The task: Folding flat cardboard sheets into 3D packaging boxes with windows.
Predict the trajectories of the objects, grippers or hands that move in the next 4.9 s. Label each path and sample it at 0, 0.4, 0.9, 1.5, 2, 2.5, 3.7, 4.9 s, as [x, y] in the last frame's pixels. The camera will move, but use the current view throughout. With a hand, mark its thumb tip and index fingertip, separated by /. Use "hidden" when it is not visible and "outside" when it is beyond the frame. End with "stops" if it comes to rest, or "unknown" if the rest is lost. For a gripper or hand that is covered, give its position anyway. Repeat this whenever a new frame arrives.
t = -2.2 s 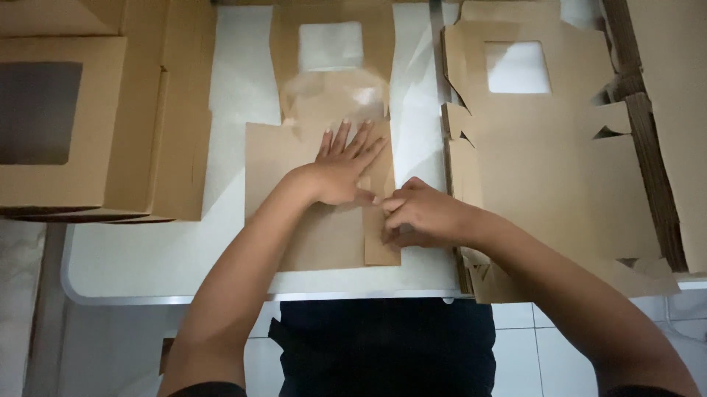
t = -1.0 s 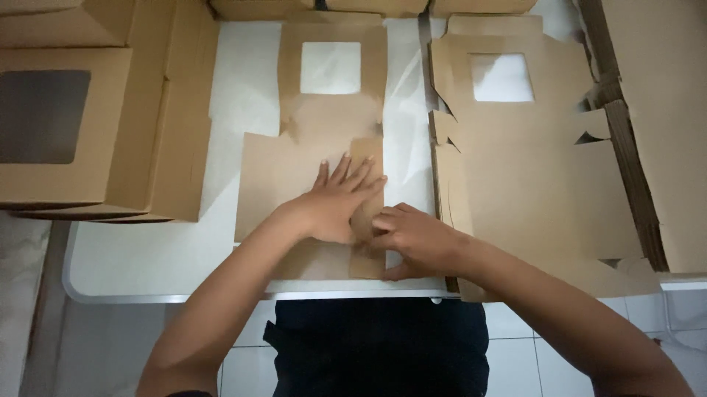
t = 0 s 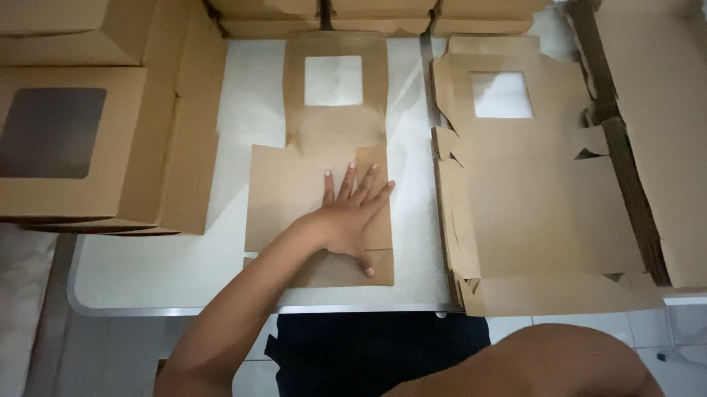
brown cardboard box blank with window: [334, 161] [333, 162] [333, 161] [334, 158] [336, 158] [336, 159] [336, 160] [357, 161]
left hand: [372, 281]/[392, 182] [371, 280]/[392, 181] [370, 276]/[395, 184] [366, 271]/[396, 186] [374, 256]/[388, 186] [375, 254]/[388, 185] [375, 263]/[386, 184] [394, 252]/[400, 186]
right hand: [454, 351]/[392, 367] [397, 224]/[371, 255] [403, 362]/[361, 376] [394, 284]/[391, 267] [390, 255]/[390, 252] [390, 264]/[389, 263] [391, 253]/[401, 247] [384, 264]/[399, 243]

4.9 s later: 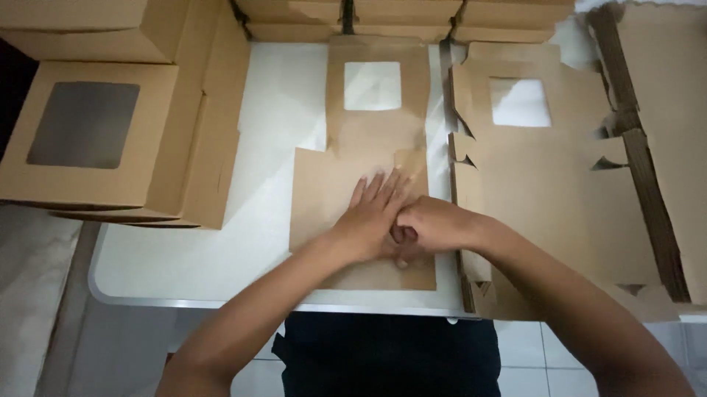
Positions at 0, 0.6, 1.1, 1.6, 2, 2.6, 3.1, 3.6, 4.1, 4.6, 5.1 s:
brown cardboard box blank with window: [371, 163] [370, 164] [376, 164] [378, 162] [380, 162] [381, 163] [380, 165] [382, 160] [382, 165] [384, 170] [384, 172]
left hand: [405, 255]/[413, 190] [318, 217]/[303, 220] [361, 215]/[344, 173] [335, 219]/[339, 167] [341, 225]/[323, 151] [334, 227]/[329, 152] [330, 205]/[334, 175] [327, 201]/[322, 197] [331, 205]/[341, 166] [336, 196]/[344, 171] [334, 196]/[344, 171]
right hand: [395, 267]/[410, 246] [396, 262]/[391, 228] [386, 226]/[381, 208] [343, 210]/[354, 180] [339, 190]/[353, 177] [339, 153]/[351, 150] [346, 155]/[358, 161] [341, 152]/[353, 156] [332, 182]/[345, 178] [332, 212]/[344, 195] [323, 234]/[346, 197]

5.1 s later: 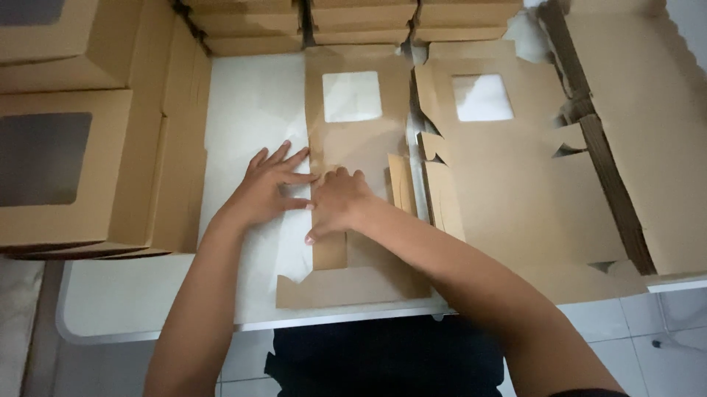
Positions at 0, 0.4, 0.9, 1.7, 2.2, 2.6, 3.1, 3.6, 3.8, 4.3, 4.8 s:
brown cardboard box blank with window: [358, 176] [358, 179] [358, 174] [358, 175] [361, 169] [362, 170] [362, 169] [362, 172] [353, 167] [343, 170] [338, 169]
left hand: [311, 206]/[319, 179] [309, 207]/[319, 179] [312, 206]/[318, 179] [314, 207]/[321, 179] [317, 208]/[321, 180] [318, 208]/[321, 180] [317, 209]/[323, 175] [343, 246]/[341, 205] [327, 238]/[320, 199] [320, 202]/[306, 185] [317, 196]/[307, 179]
right hand: [303, 245]/[323, 205] [313, 235]/[318, 221] [283, 293]/[292, 288] [324, 291]/[337, 286] [329, 279]/[338, 272] [327, 268]/[330, 267] [327, 258]/[328, 253] [412, 206]/[398, 210] [440, 220]/[420, 216] [390, 307]/[392, 262] [387, 277]/[392, 266]

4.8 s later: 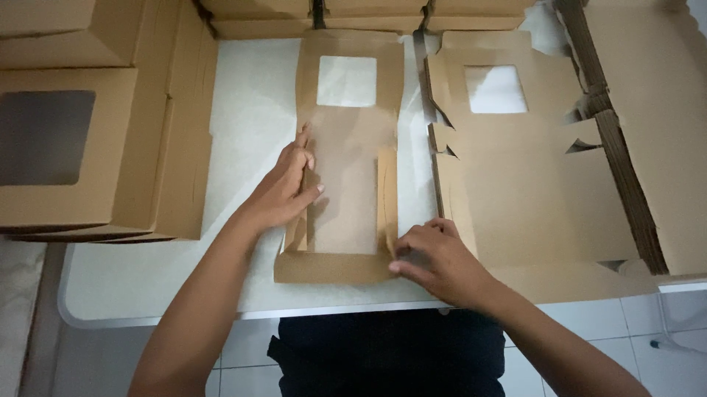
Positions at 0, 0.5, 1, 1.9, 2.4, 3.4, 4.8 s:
left hand: [322, 186]/[313, 169] [322, 182]/[314, 169] [291, 181]/[288, 169] [296, 180]/[290, 170] stops
right hand: [392, 270]/[397, 260] [381, 254]/[391, 251] [381, 266]/[375, 223] [393, 240]/[391, 214] [395, 269]/[402, 245] [394, 266]/[394, 216] [408, 277]/[413, 225]

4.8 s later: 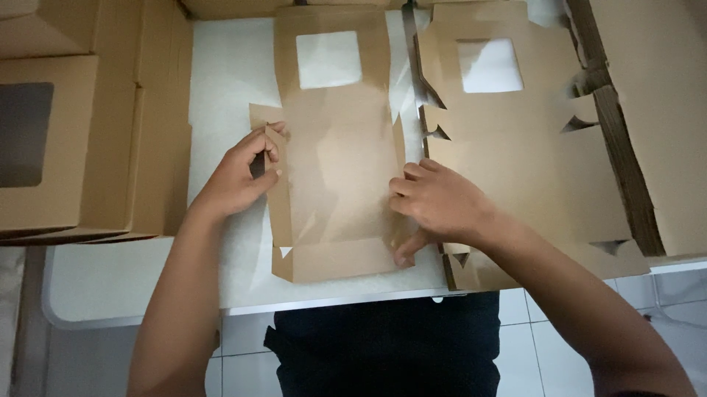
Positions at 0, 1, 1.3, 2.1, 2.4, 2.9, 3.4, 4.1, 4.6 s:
left hand: [281, 173]/[277, 163] [283, 171]/[284, 160] [283, 170]/[285, 159] [390, 235]/[387, 225] [395, 241]/[395, 219] [401, 235]/[404, 215] [377, 263]/[379, 236] [283, 227]/[281, 242] [295, 231]/[295, 236]
right hand: [402, 267]/[406, 212] [393, 216]/[403, 177] [394, 235]/[408, 236] [404, 246]/[410, 241] [410, 239]/[413, 236] [405, 227]/[412, 222] [407, 203]/[408, 183] [390, 209]/[380, 189] [336, 217]/[318, 201]

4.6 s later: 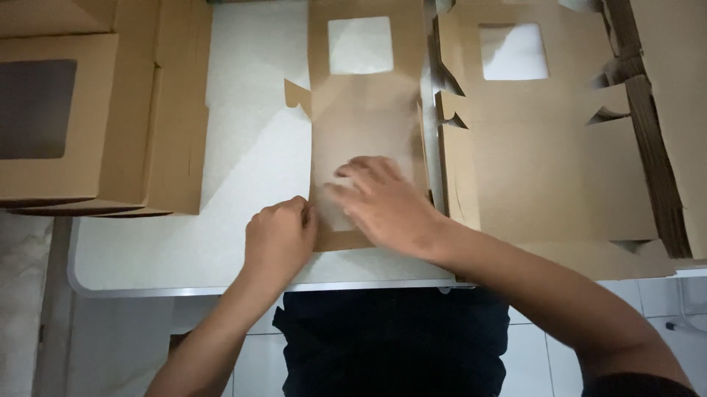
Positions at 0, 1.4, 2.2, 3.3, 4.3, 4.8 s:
brown cardboard box blank with window: [365, 126] [370, 124] [368, 123] [368, 122] [346, 116] [357, 110]
left hand: [307, 215]/[306, 220] [318, 206]/[310, 211] [319, 194]/[302, 165] [299, 194]/[298, 141] [249, 178]/[257, 128] [260, 129]/[273, 85]
right hand: [347, 203]/[330, 186] [312, 184]/[323, 185] [314, 178]/[309, 167] [413, 200]/[435, 159] [410, 135]/[404, 86] [428, 148]/[423, 104]

